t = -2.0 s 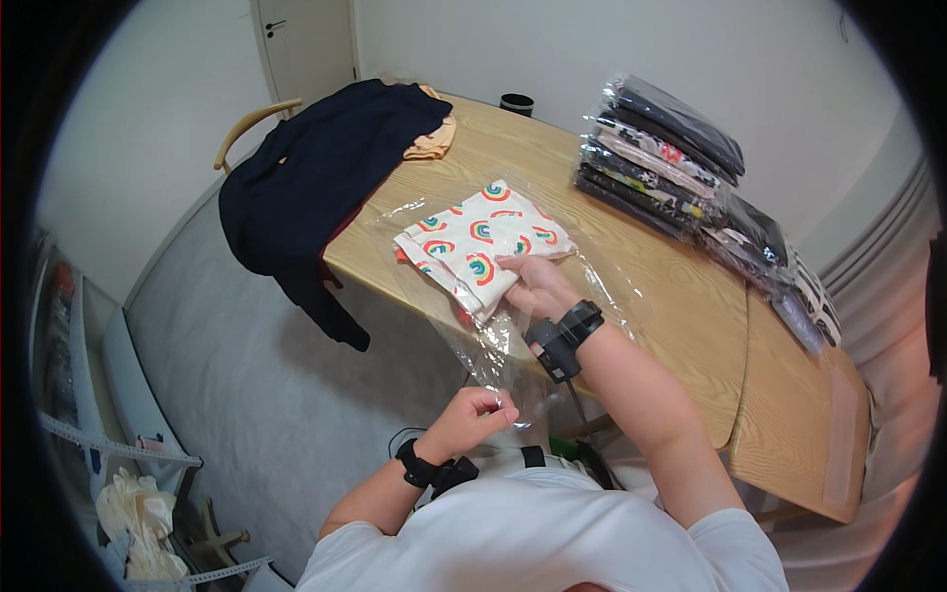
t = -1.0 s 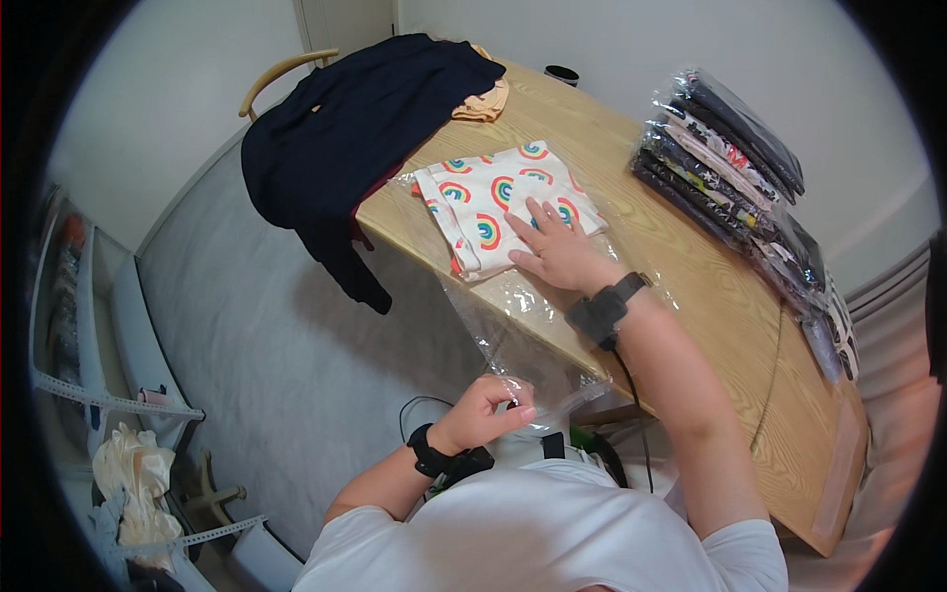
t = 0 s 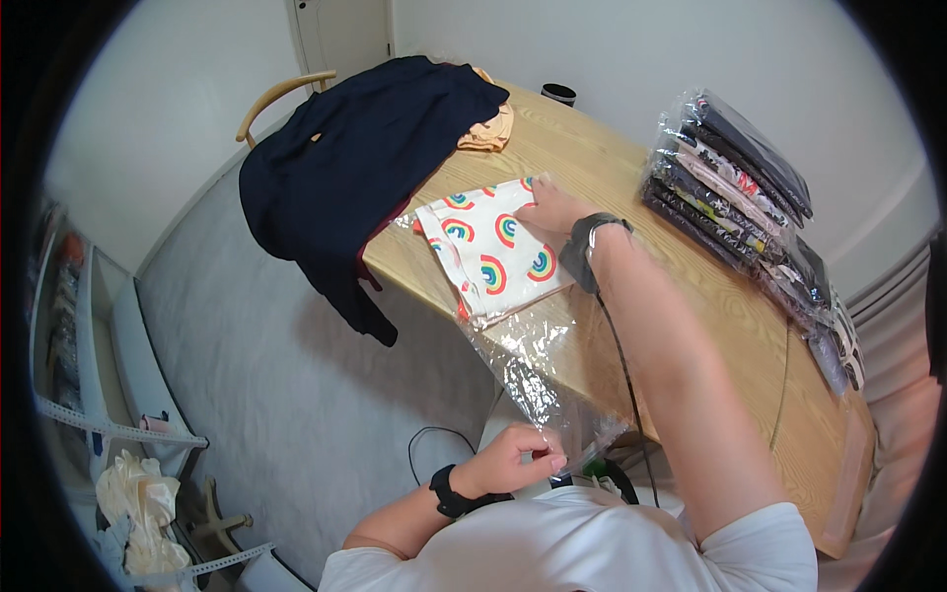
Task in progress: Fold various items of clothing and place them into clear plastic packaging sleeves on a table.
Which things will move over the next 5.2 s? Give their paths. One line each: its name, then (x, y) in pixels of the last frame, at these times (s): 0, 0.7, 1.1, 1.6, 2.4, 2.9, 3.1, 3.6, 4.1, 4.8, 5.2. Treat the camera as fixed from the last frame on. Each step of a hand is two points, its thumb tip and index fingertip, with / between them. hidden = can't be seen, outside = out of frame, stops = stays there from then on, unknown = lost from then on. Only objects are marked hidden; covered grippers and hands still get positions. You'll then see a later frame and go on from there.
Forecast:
folded white rainbow-print shirt: (496, 247) (521, 256) (587, 282) (715, 359) (715, 359) (715, 359) (715, 359) (715, 359) (704, 370) (684, 367) (680, 361)
clear plastic packaging sleeve: (524, 308) (541, 318) (585, 346) (665, 398) (674, 394) (678, 367) stops
left hand: (562, 462)/(552, 467) (424, 339)/(438, 355) (501, 332)/(495, 346) (570, 355)/(585, 332) (595, 372)/(598, 370) (614, 321)/(597, 342) (621, 321)/(599, 345) (611, 303)/(586, 348) (579, 340)/(572, 341) (581, 355)/(562, 362) (603, 348)/(594, 321)
right hand: (516, 213)/(540, 181) (659, 287)/(655, 288) (680, 338)/(684, 342) (730, 461)/(741, 443) (732, 442)/(722, 433) (739, 414)/(727, 421) (740, 410)/(732, 421) (740, 402)/(732, 425) (736, 433)/(742, 427) (728, 422)/(739, 415) (663, 388)/(679, 359)

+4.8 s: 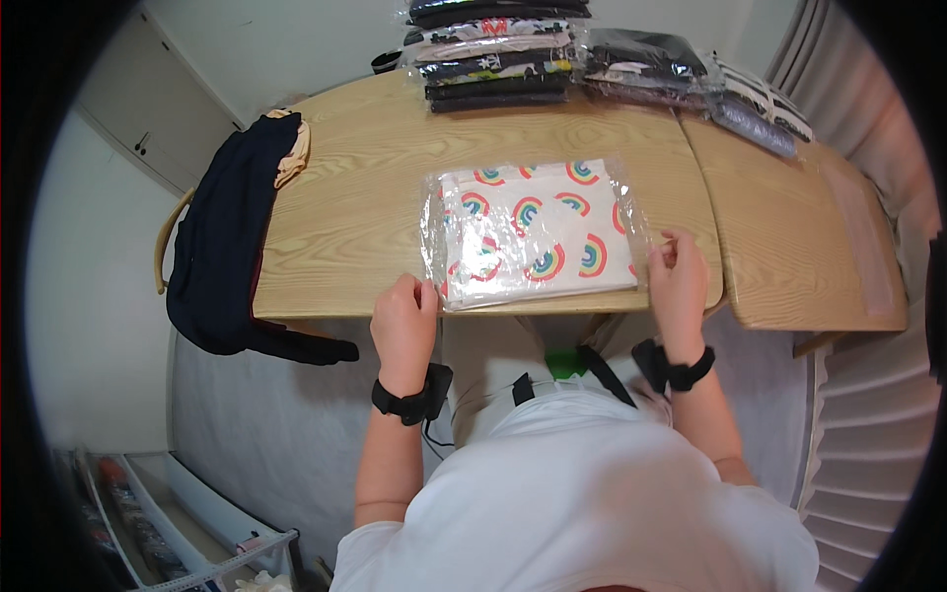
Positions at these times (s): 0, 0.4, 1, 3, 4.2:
left hand: (428, 283)/(418, 298) (424, 269)/(401, 253) (515, 283)/(518, 217) unknown
right hand: (644, 254)/(654, 240) (532, 262)/(531, 225) (539, 267)/(541, 214) (550, 265)/(538, 217) (635, 276)/(632, 248)

